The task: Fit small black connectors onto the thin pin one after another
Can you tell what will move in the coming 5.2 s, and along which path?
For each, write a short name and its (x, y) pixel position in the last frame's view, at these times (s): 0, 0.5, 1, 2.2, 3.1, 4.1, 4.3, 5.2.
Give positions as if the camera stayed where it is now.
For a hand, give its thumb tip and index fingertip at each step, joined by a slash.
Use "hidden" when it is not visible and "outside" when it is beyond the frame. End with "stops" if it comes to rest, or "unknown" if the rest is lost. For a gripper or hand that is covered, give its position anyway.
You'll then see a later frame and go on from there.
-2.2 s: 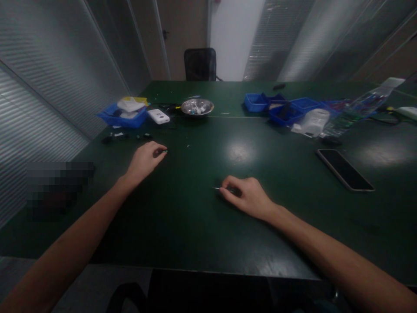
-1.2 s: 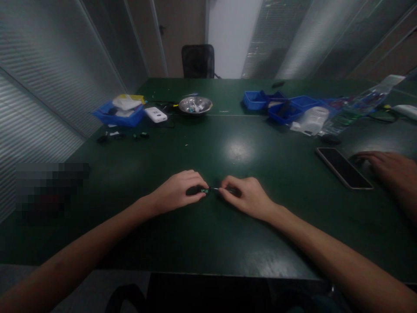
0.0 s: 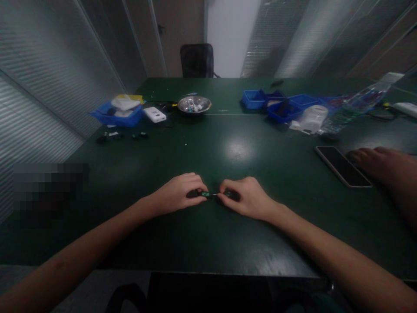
small black connector with green insert: (201, 193) (202, 193) (202, 193) (203, 193) (198, 195) (191, 192) (191, 192) (128, 132)
left hand: (205, 200)/(208, 195) (206, 201)/(209, 195) (207, 201)/(208, 196) (206, 201)/(209, 196) (194, 194)/(204, 195) (188, 186)/(197, 190) (188, 187)/(197, 190) (133, 139)/(129, 128)

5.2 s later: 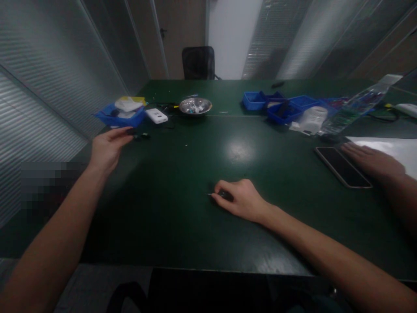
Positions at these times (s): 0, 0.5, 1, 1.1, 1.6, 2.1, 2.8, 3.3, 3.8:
small black connector with green insert: (130, 132) (135, 147) stops
left hand: (135, 139)/(131, 129) (132, 152)/(132, 145) unknown

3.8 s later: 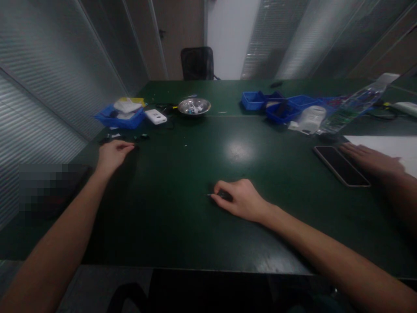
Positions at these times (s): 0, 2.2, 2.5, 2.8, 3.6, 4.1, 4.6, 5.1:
small black connector with green insert: (134, 148) hidden hidden (136, 151) (204, 193) (202, 196) stops

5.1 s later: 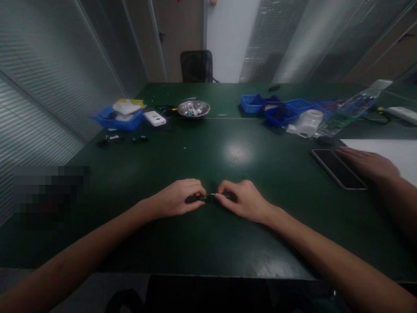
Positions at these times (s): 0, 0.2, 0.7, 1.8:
small black connector with green insert: (200, 198) (200, 198) (203, 199) (208, 218)
left hand: (203, 205)/(205, 200) (203, 204)/(204, 200) (205, 207)/(206, 200) (204, 222)/(214, 219)
right hand: (218, 197)/(220, 195) (219, 199)/(220, 196) (215, 200)/(217, 197) (218, 189)/(221, 190)

